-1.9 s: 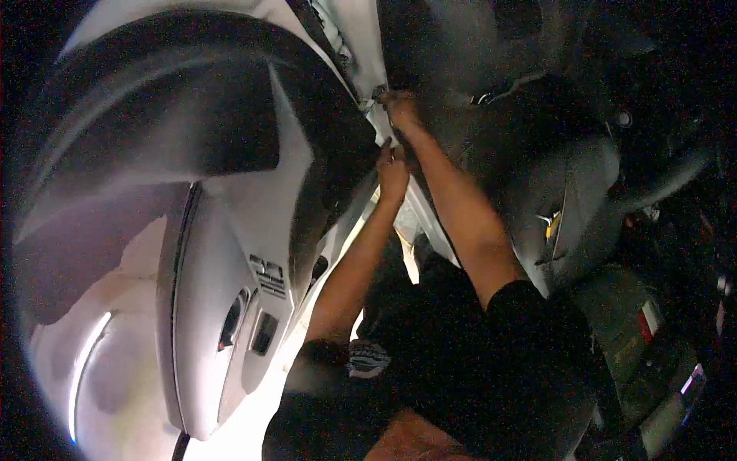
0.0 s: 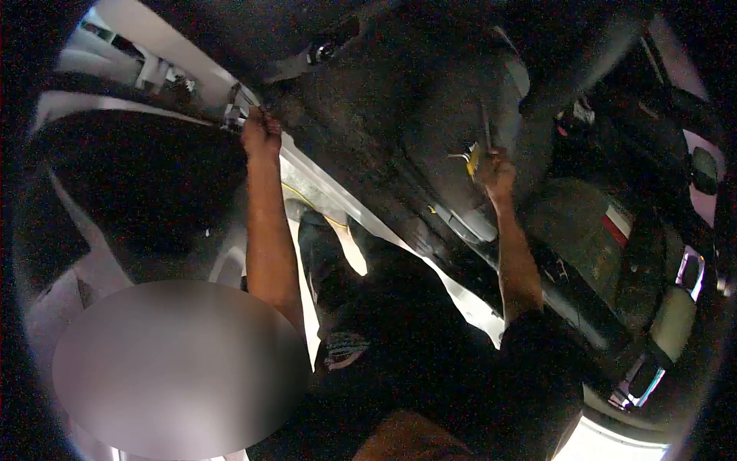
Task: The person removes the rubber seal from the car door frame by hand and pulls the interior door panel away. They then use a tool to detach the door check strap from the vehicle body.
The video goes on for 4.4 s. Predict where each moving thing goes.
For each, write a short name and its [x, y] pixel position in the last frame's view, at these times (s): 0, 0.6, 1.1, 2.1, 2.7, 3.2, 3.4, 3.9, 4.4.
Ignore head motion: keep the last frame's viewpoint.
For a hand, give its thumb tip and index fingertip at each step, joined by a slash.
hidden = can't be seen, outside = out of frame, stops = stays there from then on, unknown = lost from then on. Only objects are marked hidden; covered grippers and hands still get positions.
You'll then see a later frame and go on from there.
T-handle socket wrench: [487, 138] [356, 107] [327, 85] [317, 67] [316, 72] [315, 80] [317, 82] [325, 72] [431, 174]
small L-shaped metal key: [250, 100] [247, 96] [249, 98] [249, 96] [250, 96] [252, 96] [254, 97] [258, 87] [301, 181]
left hand: [255, 106]/[258, 106] [251, 106]/[261, 108] [252, 106]/[262, 109] [253, 106]/[262, 105] [257, 106]/[264, 111] [261, 112]/[265, 113] [269, 110]/[271, 105] [270, 98]/[276, 100] [314, 196]/[319, 201]
right hand: [499, 158]/[493, 156] [390, 121]/[365, 98] [363, 95]/[338, 76] [338, 83]/[338, 76] [337, 86]/[337, 75] [343, 87]/[345, 66] [351, 93]/[344, 76] [351, 80]/[355, 73] [414, 179]/[410, 170]

